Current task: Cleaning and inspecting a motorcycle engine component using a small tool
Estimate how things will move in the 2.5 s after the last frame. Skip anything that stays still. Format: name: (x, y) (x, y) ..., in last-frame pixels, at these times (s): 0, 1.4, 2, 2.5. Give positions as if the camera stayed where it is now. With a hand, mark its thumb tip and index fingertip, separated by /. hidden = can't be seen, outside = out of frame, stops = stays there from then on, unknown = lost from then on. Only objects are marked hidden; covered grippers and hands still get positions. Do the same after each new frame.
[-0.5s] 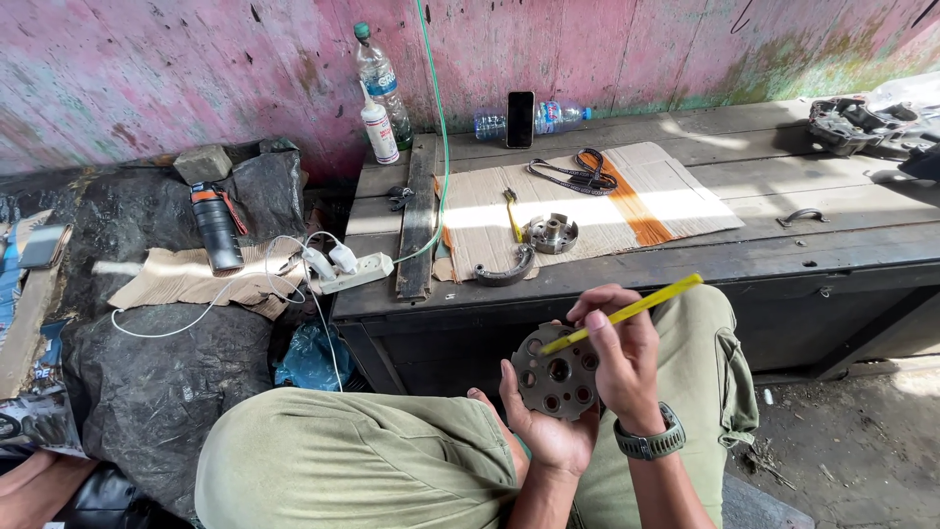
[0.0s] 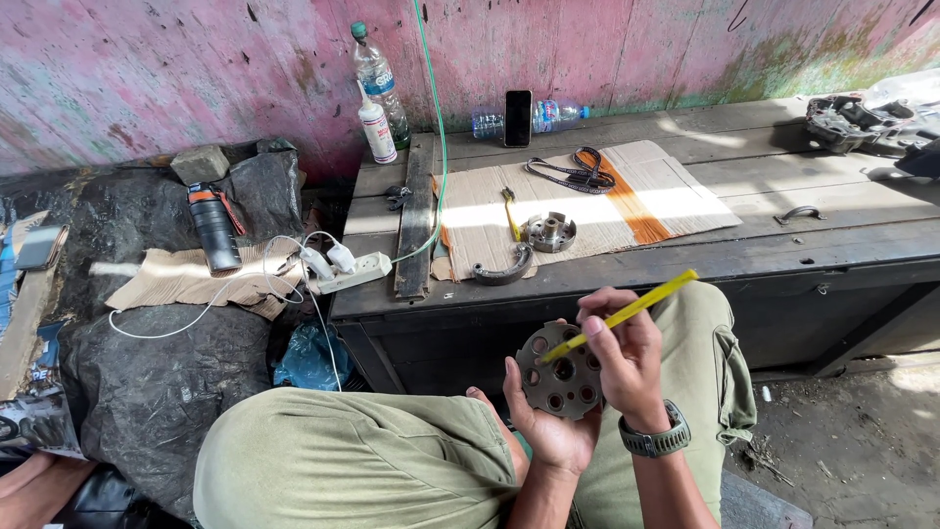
right hand: (592, 321)/(588, 304) (603, 313)/(599, 304) (593, 316)/(587, 308) (582, 325)/(573, 317)

